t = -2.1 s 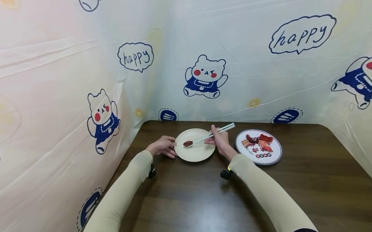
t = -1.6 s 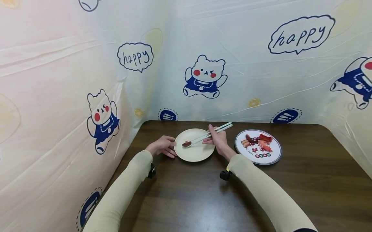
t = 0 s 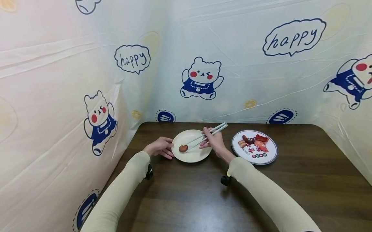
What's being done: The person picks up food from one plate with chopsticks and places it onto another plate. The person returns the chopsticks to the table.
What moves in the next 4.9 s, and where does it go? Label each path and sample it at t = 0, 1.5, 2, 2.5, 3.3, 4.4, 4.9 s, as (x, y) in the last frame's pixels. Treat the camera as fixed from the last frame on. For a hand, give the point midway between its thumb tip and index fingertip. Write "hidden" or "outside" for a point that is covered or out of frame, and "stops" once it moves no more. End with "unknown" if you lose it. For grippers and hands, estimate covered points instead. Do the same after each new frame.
pale chopsticks: (205, 136) (207, 137) (208, 136) (210, 134) (213, 135) (223, 136) (233, 135)
right hand: (198, 131) (201, 131) (202, 130) (203, 129) (205, 128) (216, 129) (226, 128)

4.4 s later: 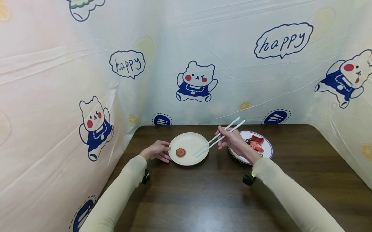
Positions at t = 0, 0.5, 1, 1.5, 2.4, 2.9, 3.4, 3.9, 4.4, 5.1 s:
pale chopsticks: (219, 137) (229, 136) (236, 137) (243, 138) (257, 136) (267, 135) (275, 136) (281, 137) (287, 138) (290, 139)
right hand: (212, 131) (221, 130) (229, 130) (236, 131) (251, 129) (261, 129) (270, 130) (277, 130) (281, 132) (284, 134)

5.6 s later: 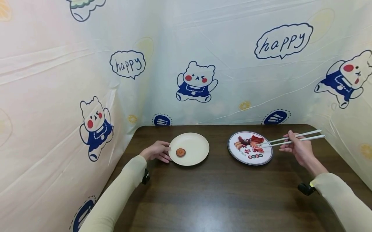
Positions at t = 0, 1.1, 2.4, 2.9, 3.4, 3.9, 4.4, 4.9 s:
pale chopsticks: (290, 140) (289, 138) (287, 139) (283, 139) (280, 138) (279, 138) (281, 138) (280, 133)
orange shrimp: (257, 146) (257, 146) (254, 147) (252, 148) (250, 148) (250, 148) (250, 147) (248, 139)
right hand: (282, 134) (281, 132) (279, 133) (275, 134) (271, 133) (272, 133) (275, 132) (277, 128)

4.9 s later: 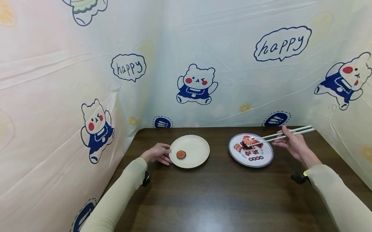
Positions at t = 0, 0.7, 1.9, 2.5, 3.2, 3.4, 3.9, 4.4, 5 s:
pale chopsticks: (281, 135) (274, 131) (264, 128) (257, 130) (251, 132) (249, 132) (243, 134) (238, 135) (232, 137)
orange shrimp: (249, 141) (245, 139) (236, 141) (230, 143) (224, 145) (222, 145) (217, 146) (213, 148) (208, 148)
right hand: (277, 130) (271, 126) (259, 124) (252, 125) (246, 127) (244, 127) (239, 128) (235, 129) (229, 131)

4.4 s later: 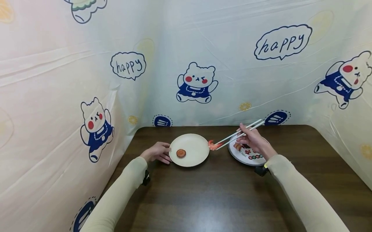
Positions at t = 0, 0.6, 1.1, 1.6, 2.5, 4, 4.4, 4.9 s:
pale chopsticks: (238, 134) (232, 136) (229, 135) (226, 135) (219, 136) (211, 137) (209, 136) (207, 137)
orange shrimp: (213, 146) (207, 147) (204, 146) (201, 145) (195, 147) (187, 146) (186, 146) (184, 146)
right hand: (235, 128) (228, 129) (225, 129) (222, 129) (214, 130) (206, 131) (204, 130) (202, 131)

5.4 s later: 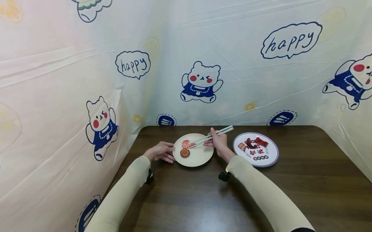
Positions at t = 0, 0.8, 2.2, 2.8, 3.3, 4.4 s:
pale chopsticks: (210, 137) (210, 134) (224, 129) (231, 129) (238, 131) (259, 139)
right hand: (205, 131) (204, 129) (220, 122) (227, 122) (232, 125) (253, 132)

